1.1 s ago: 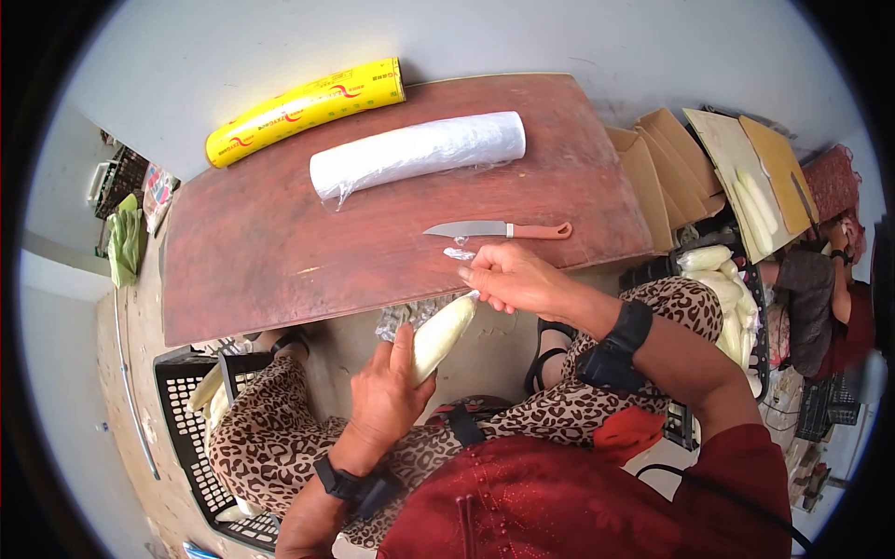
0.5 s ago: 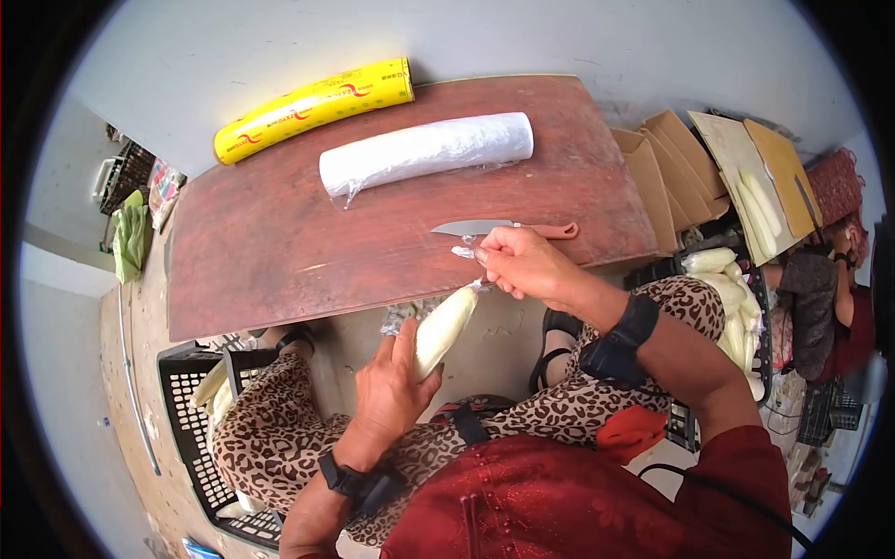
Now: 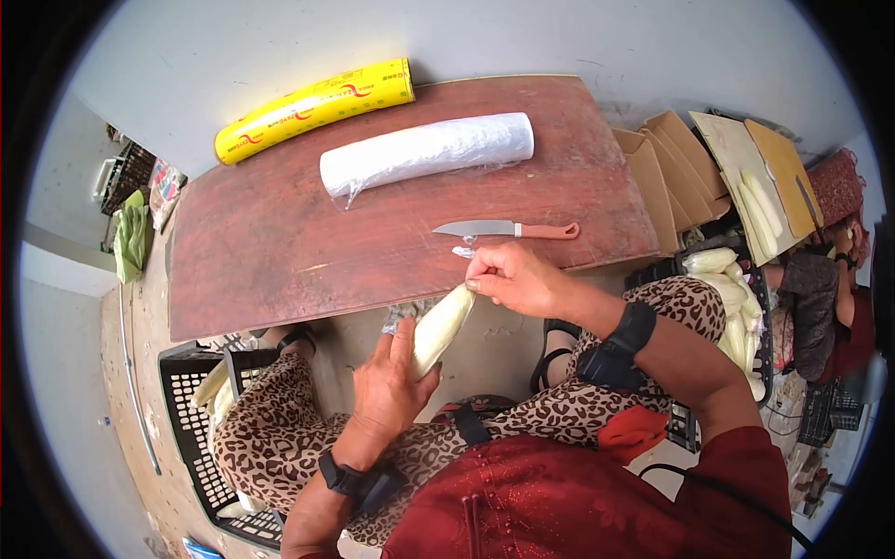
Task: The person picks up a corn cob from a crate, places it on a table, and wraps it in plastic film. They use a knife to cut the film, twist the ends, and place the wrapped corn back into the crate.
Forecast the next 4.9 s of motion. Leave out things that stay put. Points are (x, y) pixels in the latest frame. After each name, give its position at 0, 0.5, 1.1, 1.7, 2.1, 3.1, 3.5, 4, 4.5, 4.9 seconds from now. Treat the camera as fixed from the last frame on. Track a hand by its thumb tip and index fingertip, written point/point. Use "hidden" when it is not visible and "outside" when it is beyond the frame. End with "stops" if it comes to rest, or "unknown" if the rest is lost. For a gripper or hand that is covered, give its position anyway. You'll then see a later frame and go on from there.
pale corn cob in plastic film: (439, 330) (445, 330) (442, 331) (444, 329) (438, 353) (424, 351) (430, 359) (426, 362) (435, 366) (418, 370)
left hand: (434, 370)/(409, 318) (444, 375)/(419, 325) (449, 377)/(423, 326) (426, 369)/(412, 316) (446, 389)/(449, 350) (380, 333)/(444, 343) (416, 382)/(446, 336) (438, 389)/(444, 328) (418, 363)/(454, 329) (422, 357)/(456, 327)
right hand: (471, 285)/(480, 288) (473, 276)/(469, 275) (467, 265)/(466, 273) (469, 278)/(476, 283) (465, 270)/(469, 264) (465, 261)/(470, 249) (461, 265)/(466, 253) (444, 271)/(449, 261) (427, 285)/(435, 264) (424, 283)/(420, 271)

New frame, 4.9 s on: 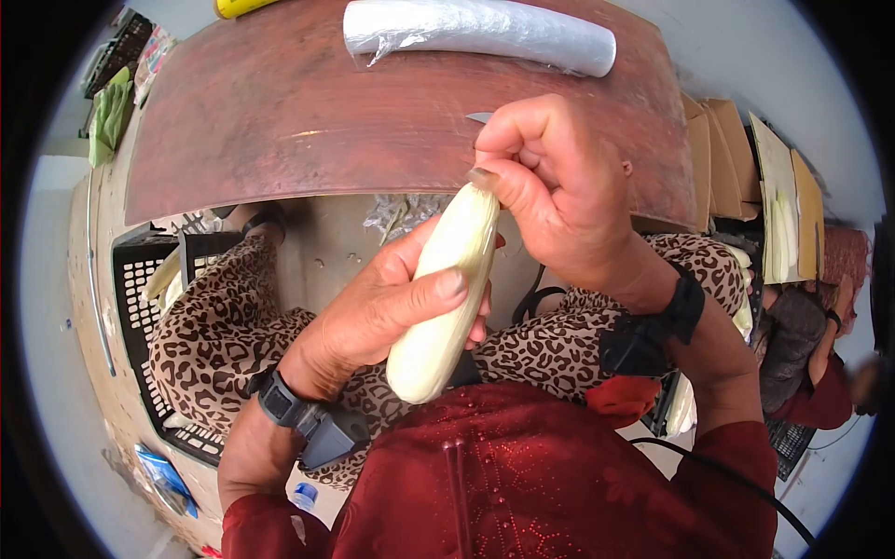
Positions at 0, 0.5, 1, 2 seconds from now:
pale corn cob in plastic film: (445, 289) (415, 303) (405, 274) (103, 340)
left hand: (468, 273)/(500, 237) (443, 259)/(466, 246) (415, 186)/(444, 216) unknown
right hand: (482, 163)/(487, 143) (473, 214)/(455, 197) (438, 201)/(421, 144) (421, 216)/(398, 181)

